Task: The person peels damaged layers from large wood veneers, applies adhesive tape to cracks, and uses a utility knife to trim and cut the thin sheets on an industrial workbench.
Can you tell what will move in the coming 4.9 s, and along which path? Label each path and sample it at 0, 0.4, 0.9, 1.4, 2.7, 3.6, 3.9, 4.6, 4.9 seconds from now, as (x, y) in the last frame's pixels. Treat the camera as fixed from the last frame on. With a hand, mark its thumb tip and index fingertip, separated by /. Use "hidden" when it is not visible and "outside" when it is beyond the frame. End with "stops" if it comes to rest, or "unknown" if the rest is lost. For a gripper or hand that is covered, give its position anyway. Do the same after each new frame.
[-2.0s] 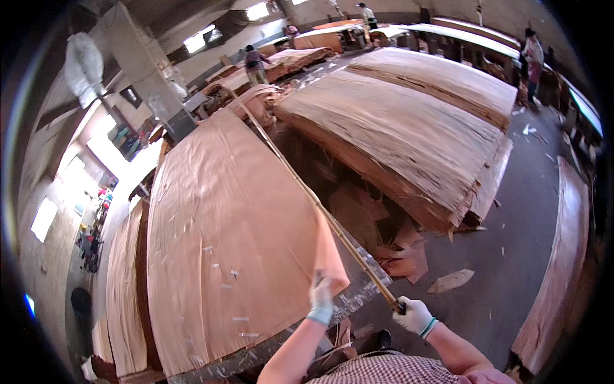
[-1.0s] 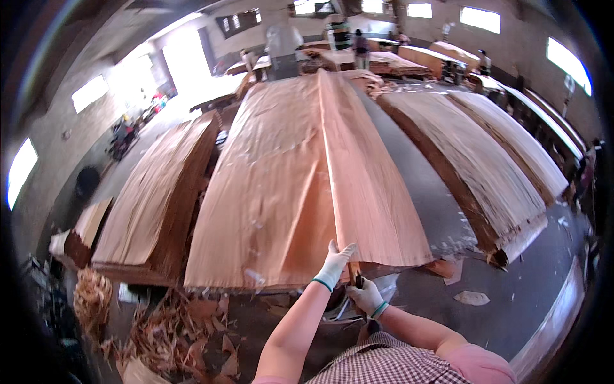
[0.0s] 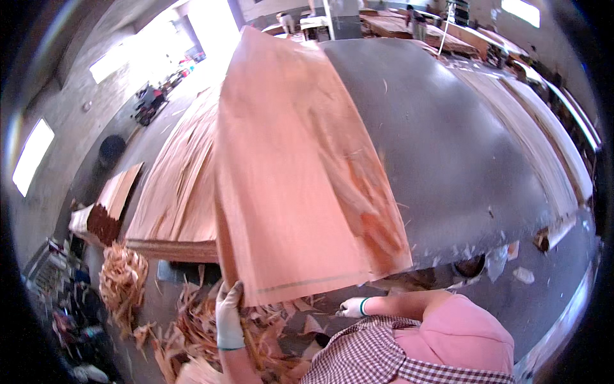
large pinkish veneer sheet: (293, 168) (198, 175) (173, 160) (173, 167) (161, 185) (160, 180) (162, 178) (173, 188) (174, 181)
long bamboo pole: (251, 350) (158, 299) (116, 261) (119, 247) hidden (124, 243) hidden hidden hidden
black utility knife: hidden hidden hidden (209, 231) hidden (180, 228) (177, 235) hidden hidden
ragged brown veneer layer: (355, 182) (251, 196) (191, 181) (173, 184) (180, 208) (168, 188) (165, 193) (190, 358) (176, 300)
left hand: (235, 283)/(235, 277) (144, 265)/(147, 260) (121, 232)/(121, 231) (128, 224)/(128, 223) (130, 227)/(132, 229) stops
right hand: (337, 316)/(343, 312) (309, 272)/(304, 278) (252, 237)/(245, 239) (211, 225)/(212, 226) (183, 239)/(195, 236) (177, 228)/(181, 230) (175, 235)/(179, 237) outside (207, 262)/(209, 263)

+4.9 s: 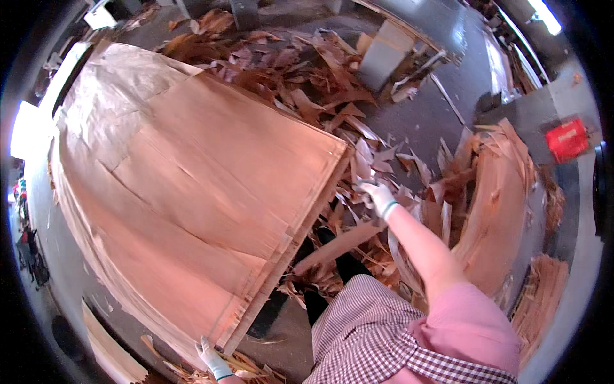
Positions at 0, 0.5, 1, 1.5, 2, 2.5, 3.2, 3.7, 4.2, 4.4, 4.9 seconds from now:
large pinkish veneer sheet: (178, 173) (151, 172) (190, 187) (195, 220) (173, 228) (136, 242) outside outside outside outside hidden
long bamboo pole: hidden hidden hidden (255, 364) (238, 355) (238, 355) (168, 310) hidden hidden hidden (485, 44)
black utility knife: hidden hidden hidden hidden hidden hidden (237, 338) hidden hidden hidden (511, 163)
left hand: (202, 338)/(203, 337) (201, 337)/(203, 339) (204, 326)/(208, 329) (228, 343)/(224, 342) (254, 285)/(230, 282) (177, 381)/(173, 376) (253, 356)/(253, 355) (415, 316)/(409, 316) (491, 276)/(484, 278) (513, 166)/(508, 173) (565, 138)/(566, 144)
right hand: (362, 184)/(360, 184) (330, 156)/(334, 158) (356, 144)/(363, 138) (339, 157)/(341, 161) (323, 243)/(326, 244) (252, 333)/(257, 329) (232, 344)/(230, 333) (371, 349)/(374, 342) (464, 278)/(467, 273) (486, 219)/(488, 215) (509, 162)/(509, 160)

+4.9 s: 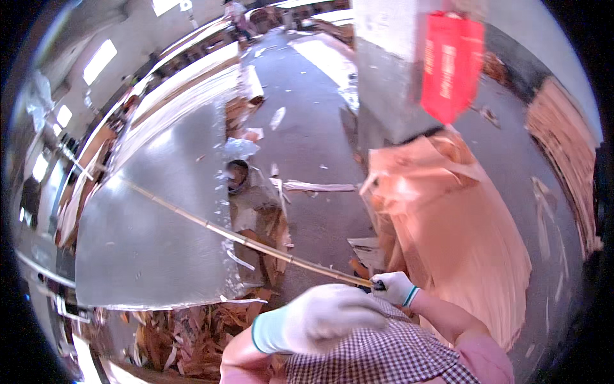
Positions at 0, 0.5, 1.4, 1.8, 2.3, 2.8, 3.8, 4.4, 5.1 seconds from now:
long bamboo pole: (216, 228) (201, 141) (211, 77) (213, 74) (201, 85) (218, 93) (223, 98) (206, 90) (239, 75)
black utility knife: (378, 285) (321, 171) (270, 85) (259, 68) (243, 74) (252, 73) (256, 74) (247, 67) (241, 74)
large cracked pale veneer sheet: (178, 110) (178, 110) (178, 110) (178, 110) (178, 110) (178, 110) (178, 110) (199, 105) (199, 101)
left hand: (363, 332)/(383, 320) (284, 87)/(280, 76) (255, 55)/(258, 50) (242, 95)/(243, 98) (238, 98)/(238, 100) (237, 107)/(236, 113) (237, 109)/(236, 111) (220, 78)/(218, 80) (223, 71)/(223, 70)
right hand: (373, 292)/(373, 284) (317, 177)/(318, 174) (275, 84)/(275, 85) (257, 69)/(259, 70) (242, 74)/(244, 76) (252, 75)/(253, 75) (255, 76)/(257, 76) (245, 69)/(246, 69) (240, 73)/(242, 75)

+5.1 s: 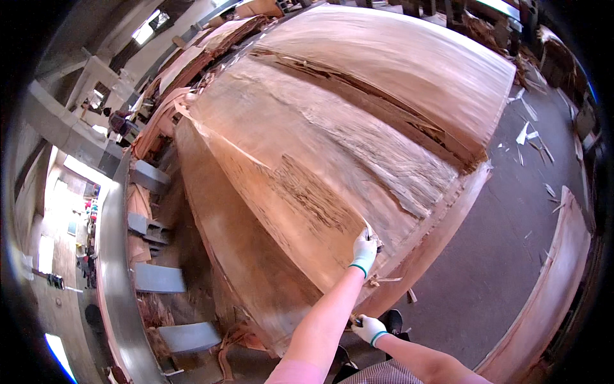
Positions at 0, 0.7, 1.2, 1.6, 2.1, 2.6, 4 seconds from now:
long bamboo pole: (352, 320) (296, 310) (217, 353) outside outside outside outside
black utility knife: (358, 323) (347, 330) (421, 232) (408, 319) outside outside outside
large cracked pale veneer sheet: (307, 182) (332, 158) (305, 173) (240, 238) (165, 345) (131, 335) (135, 325)
left hand: (375, 233)/(375, 233) (253, 236)/(261, 237) (193, 267)/(203, 269) (182, 349)/(184, 343) outside outside (136, 370)/(134, 366)
right hand: (352, 327)/(357, 322) (338, 319)/(330, 332) (424, 198)/(419, 210) (405, 299)/(401, 296) outside outside outside/(160, 381)

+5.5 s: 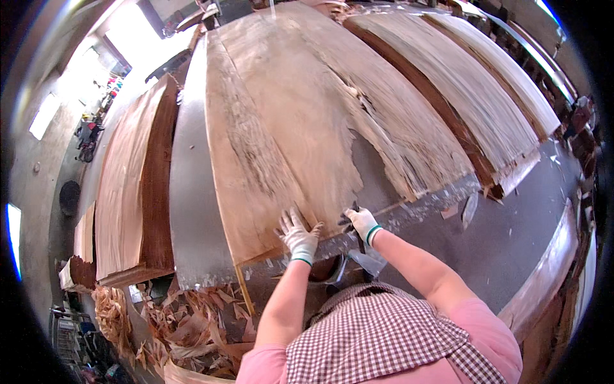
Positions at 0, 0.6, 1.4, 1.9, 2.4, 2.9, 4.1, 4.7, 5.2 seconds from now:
black utility knife: (351, 217) (351, 217) (343, 216) (324, 305) (320, 327) (281, 360) outside (206, 374) (218, 345)
large cracked pale veneer sheet: (307, 130) (303, 122) (295, 120) (321, 106) stops
wide salmon veneer piece: hidden hidden hidden outside outside outside outside outside (183, 359)
left hand: (322, 224)/(296, 207) (149, 254)/(150, 252) (211, 314)/(208, 313) (340, 375)/(339, 375) outside outside outside outside outside
right hand: (350, 209)/(347, 213) (346, 212)/(345, 217) (340, 210)/(339, 213) (324, 311)/(324, 308) (323, 333)/(321, 328) (283, 365)/(284, 361) outside (209, 378)/(201, 375) (210, 348)/(202, 342)

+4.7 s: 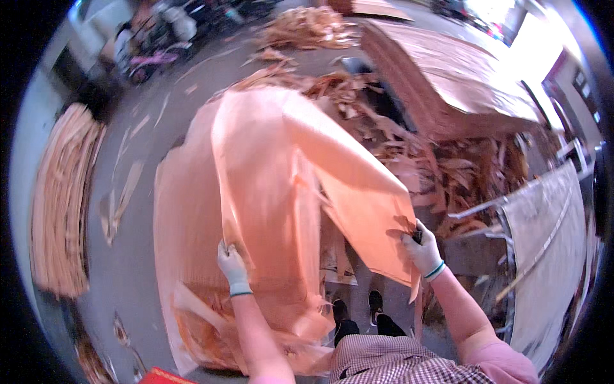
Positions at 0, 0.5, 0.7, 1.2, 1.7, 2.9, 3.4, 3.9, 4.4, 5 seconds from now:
black utility knife: (416, 235) (527, 309) (543, 353) hidden hidden hidden hidden hidden hidden hidden
wide salmon veneer piece: (350, 182) (521, 262) (540, 317) hidden hidden hidden hidden hidden hidden hidden
narrow salmon veneer piece: (259, 178) (326, 182) (344, 213) (485, 194) (578, 210) (546, 243) stops
left hand: (232, 245)/(227, 237) (333, 247)/(327, 220) (355, 288)/(346, 245) unknown
right hand: (406, 237)/(404, 220) (523, 297)/(527, 288) (542, 343)/(546, 333) unknown

